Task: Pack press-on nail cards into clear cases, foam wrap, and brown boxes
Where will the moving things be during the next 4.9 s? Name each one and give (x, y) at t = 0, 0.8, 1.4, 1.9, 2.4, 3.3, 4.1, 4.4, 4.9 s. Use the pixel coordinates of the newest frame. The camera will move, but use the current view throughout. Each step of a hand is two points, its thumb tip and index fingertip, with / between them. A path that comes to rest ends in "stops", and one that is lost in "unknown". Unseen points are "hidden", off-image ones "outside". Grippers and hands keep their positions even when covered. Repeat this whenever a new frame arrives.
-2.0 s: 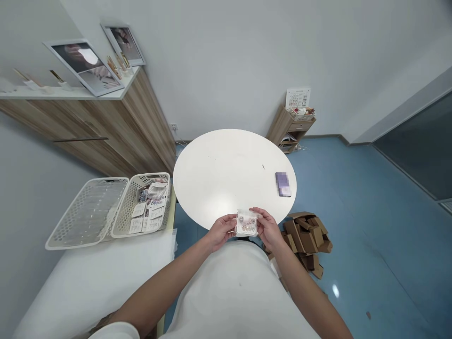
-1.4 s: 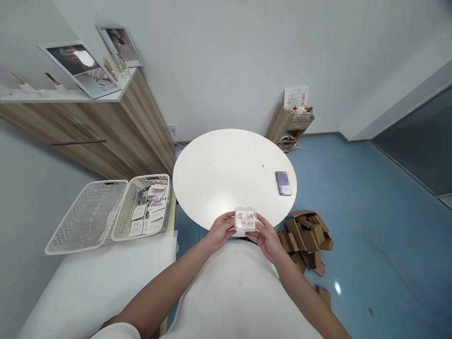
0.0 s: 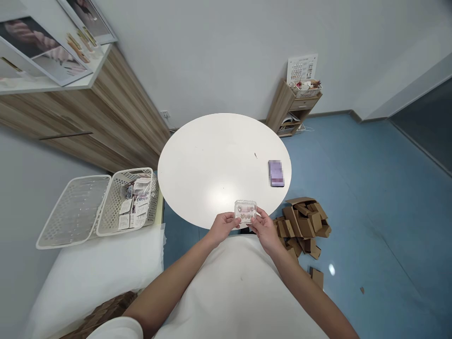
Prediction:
clear plastic case with press-on nails: (245, 212) (261, 203) (237, 205) (197, 199) (174, 187) stops
left hand: (241, 219)/(243, 218) (253, 210)/(247, 205) (237, 215)/(230, 208) (196, 208)/(190, 202) (174, 196)/(168, 192) (176, 207)/(169, 202) (207, 247)/(202, 241) (195, 266)/(189, 256) (141, 327)/(139, 303)
right hand: (253, 217)/(252, 206) (267, 207)/(265, 200) (245, 209)/(244, 203) (203, 206)/(207, 196) (177, 196)/(183, 185) (185, 206)/(192, 194) (231, 221)/(228, 218) (230, 218)/(227, 214) (192, 261)/(190, 249)

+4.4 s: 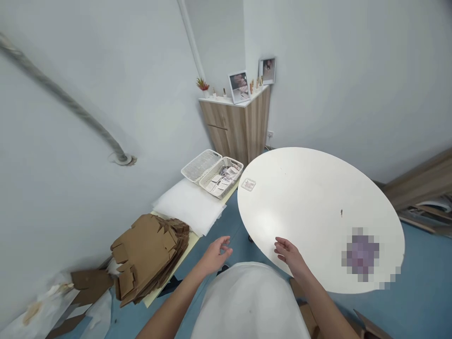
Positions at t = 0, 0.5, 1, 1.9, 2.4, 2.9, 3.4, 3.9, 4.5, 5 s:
white foam wrap sheet: (191, 205) (191, 205) (191, 205) (182, 201) (182, 201) (177, 202) (209, 209) (249, 220) (291, 228) (290, 227)
left hand: (232, 249)/(231, 240) (192, 248)/(197, 236) (189, 233)/(194, 224) (202, 214)/(200, 215) (200, 214)/(199, 214) (198, 215)/(200, 211) (204, 229)/(200, 227) (237, 227)/(236, 214) (272, 224)/(269, 217) (272, 222)/(270, 216)
right hand: (278, 244)/(275, 240) (233, 243)/(235, 236) (221, 241)/(224, 236) (205, 210)/(204, 205) (204, 211)/(201, 206) (195, 215)/(195, 210) (222, 216)/(222, 214) (264, 244)/(263, 233) (307, 258)/(307, 249) (300, 260)/(309, 250)

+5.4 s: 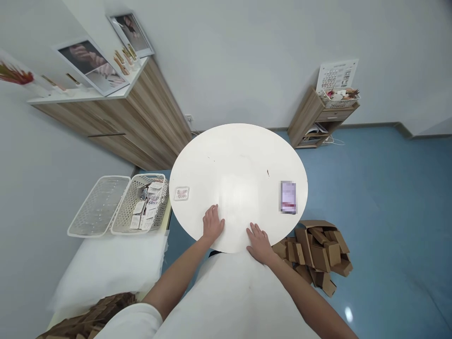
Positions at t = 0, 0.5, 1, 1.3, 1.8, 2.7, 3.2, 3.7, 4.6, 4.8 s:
clear plastic case with press-on nails: (182, 193) (182, 193) (182, 193) (182, 193) (183, 195) (239, 217) (239, 226) stops
left hand: (222, 220)/(219, 207) (225, 235)/(227, 220) (227, 234)/(226, 219) (208, 222)/(204, 209) (180, 207)/(175, 197) (231, 231)/(231, 218) (233, 242)/(232, 228) (226, 248)/(230, 230) (226, 248)/(230, 229) (223, 242)/(226, 227)
right hand: (250, 248)/(246, 230) (250, 243)/(246, 226) (249, 238)/(246, 224) (227, 229)/(225, 216) (179, 209)/(187, 197) (248, 237)/(244, 220) (250, 248)/(247, 233) (247, 238)/(255, 230) (249, 236)/(255, 225) (238, 243)/(237, 229)

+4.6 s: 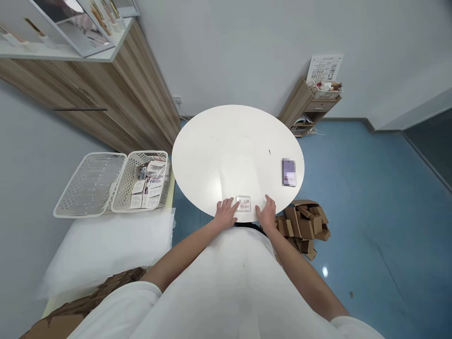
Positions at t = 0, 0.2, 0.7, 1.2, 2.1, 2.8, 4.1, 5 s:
white foam wrap sheet: (240, 189) (240, 189) (240, 189) (242, 188) (242, 180) (238, 184) (237, 195) (235, 190)
left hand: (235, 218)/(238, 202) (232, 214)/(233, 201) (225, 211)/(231, 199) (234, 217)/(238, 202) (236, 193)/(238, 194) (239, 204)/(242, 188) (230, 207)/(234, 202) (221, 192)/(218, 185)
right hand: (256, 207)/(261, 197) (246, 214)/(245, 202) (245, 216)/(243, 204) (245, 213)/(243, 205) (251, 196)/(246, 194) (248, 190)/(245, 188) (244, 206)/(241, 202) (252, 194)/(253, 185)

